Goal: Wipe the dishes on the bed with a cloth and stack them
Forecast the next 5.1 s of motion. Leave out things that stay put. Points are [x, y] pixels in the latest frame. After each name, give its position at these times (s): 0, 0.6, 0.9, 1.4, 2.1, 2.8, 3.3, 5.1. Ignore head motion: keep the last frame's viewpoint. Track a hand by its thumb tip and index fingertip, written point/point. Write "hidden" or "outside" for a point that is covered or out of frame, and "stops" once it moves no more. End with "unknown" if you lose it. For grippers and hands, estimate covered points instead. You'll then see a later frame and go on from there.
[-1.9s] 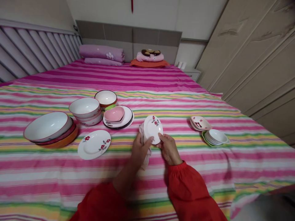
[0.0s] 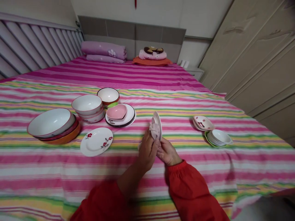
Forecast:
small white plate with red flowers: [158, 126] [161, 128] [154, 130] [150, 128] [153, 127] [197, 120] [201, 121] [203, 122]
pale pink cloth: [154, 129] [155, 130] [145, 132] [145, 150] [149, 151] [152, 144] [152, 144] hidden
left hand: [158, 140]/[159, 129] [156, 137]/[156, 126] [151, 131]/[152, 126] [143, 126]/[148, 125] [154, 132]/[153, 134] [157, 135]/[154, 136] [157, 135]/[154, 136] unknown
right hand: [154, 134]/[158, 142] [153, 138]/[157, 145] [151, 138]/[154, 144] [157, 130]/[158, 137] [162, 126]/[164, 132] [199, 122]/[197, 126] [202, 121]/[199, 125] [99, 144]/[113, 140]

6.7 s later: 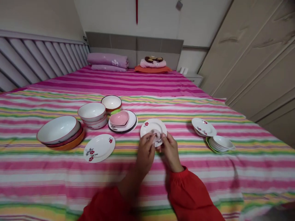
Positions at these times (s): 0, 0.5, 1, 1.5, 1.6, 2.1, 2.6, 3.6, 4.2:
small white plate with red flowers: [153, 132] [155, 135] [148, 143] [152, 139] [157, 136] [150, 143] [151, 144] [158, 139] [157, 138]
pale pink cloth: [156, 136] [150, 135] [142, 131] [157, 139] [161, 140] [155, 134] [147, 133] [161, 142] [144, 167]
left hand: [153, 144]/[156, 134] [151, 143]/[154, 133] [145, 137]/[144, 127] [157, 147]/[164, 137] [159, 150]/[167, 142] [152, 144]/[157, 133] [149, 143]/[151, 131] [164, 157]/[166, 142] [150, 136]/[151, 133]
right hand: [162, 133]/[159, 133] [164, 134]/[160, 138] [157, 138]/[152, 141] [163, 135]/[160, 141] [169, 133]/[166, 140] [160, 136]/[158, 143] [160, 136]/[159, 143] [168, 133]/[167, 138] [170, 132]/[168, 134]

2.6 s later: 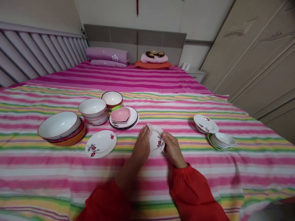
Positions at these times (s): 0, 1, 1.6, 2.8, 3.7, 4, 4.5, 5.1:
small white plate with red flowers: [153, 140] [160, 135] [158, 134] [158, 137] [158, 134] [155, 137] [162, 138] [162, 138]
pale pink cloth: [148, 130] [163, 138] [146, 163] [163, 134] [164, 138] [157, 132] [163, 138] [163, 137]
left hand: [150, 139]/[153, 127] [166, 153]/[168, 138] [152, 132]/[153, 129] [159, 145]/[167, 134] [162, 150]/[171, 139] [154, 140]/[160, 129] [159, 146]/[168, 137] [159, 147]/[168, 137]
right hand: [162, 132]/[161, 139] [170, 130]/[169, 134] [172, 128]/[170, 130] [166, 132]/[164, 132] [169, 129]/[168, 133] [164, 131]/[162, 136] [172, 129]/[170, 132] [173, 128]/[170, 131]

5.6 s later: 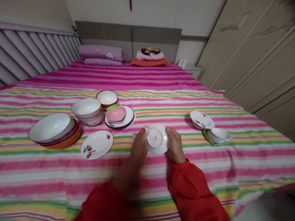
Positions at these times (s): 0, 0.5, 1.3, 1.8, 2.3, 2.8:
small white plate with red flowers: [157, 139] [154, 135] [148, 134] [153, 126] [185, 114] [204, 119]
pale pink cloth: [145, 132] [156, 137] [143, 151] [143, 147] [146, 141] [147, 141]
left hand: [145, 138]/[149, 128] [158, 146]/[166, 135] [144, 130]/[146, 130] [143, 129]/[139, 123] [147, 130]/[146, 127] [148, 131]/[147, 128]
right hand: [167, 127]/[165, 130] [166, 126]/[164, 132] [148, 141]/[145, 137] [168, 126]/[165, 137] [186, 119]/[184, 127] [202, 122]/[199, 125]

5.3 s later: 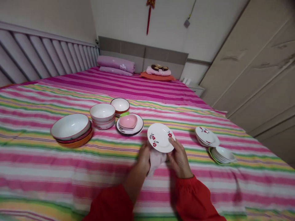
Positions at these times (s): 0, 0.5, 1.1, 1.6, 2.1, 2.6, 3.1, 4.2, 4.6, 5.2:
small white plate with red flowers: [161, 138] [163, 142] [163, 145] [170, 143] [161, 150] [163, 146] [167, 144] [171, 144] [166, 146] [167, 148]
pale pink cloth: [156, 160] [166, 143] [168, 145] [162, 145] [153, 139] [163, 148] [156, 169] [161, 151] [155, 164] [170, 145]
left hand: [155, 139]/[156, 138] [167, 155]/[169, 141] [169, 158]/[173, 144] [164, 154]/[167, 143] [156, 146]/[156, 135] [164, 159]/[170, 146] [163, 144]/[162, 140] [172, 160]/[178, 151] [155, 140]/[155, 133] [170, 156]/[175, 146]
right hand: [169, 138]/[168, 135] [171, 140]/[166, 139] [174, 140]/[169, 146] [180, 139]/[174, 142] [168, 142]/[165, 150] [175, 139]/[172, 147] [177, 139]/[175, 142] [181, 139]/[181, 147] [174, 140]/[172, 145] [175, 141]/[171, 143]

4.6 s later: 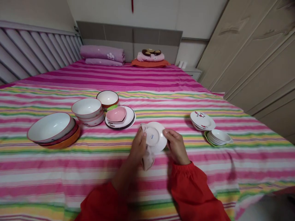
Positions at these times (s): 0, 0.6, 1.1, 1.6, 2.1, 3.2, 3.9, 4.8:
small white plate with red flowers: [155, 137] [156, 139] [160, 136] [164, 134] [151, 131] [151, 130] [148, 134] [200, 120]
pale pink cloth: [147, 155] [161, 135] [156, 137] [154, 139] [147, 154] [147, 147] [149, 142] [152, 136]
left hand: [146, 132]/[146, 124] [162, 146]/[167, 135] [162, 147]/[165, 136] [162, 148]/[166, 138] [148, 131]/[150, 130] [146, 132]/[145, 126] [150, 137]/[149, 125] [155, 142]/[158, 131]
right hand: [164, 129]/[163, 134] [166, 129]/[163, 132] [170, 128]/[168, 133] [177, 126]/[175, 133] [150, 141]/[146, 136] [157, 133]/[156, 140] [155, 134]/[156, 143] [200, 122]/[199, 125]

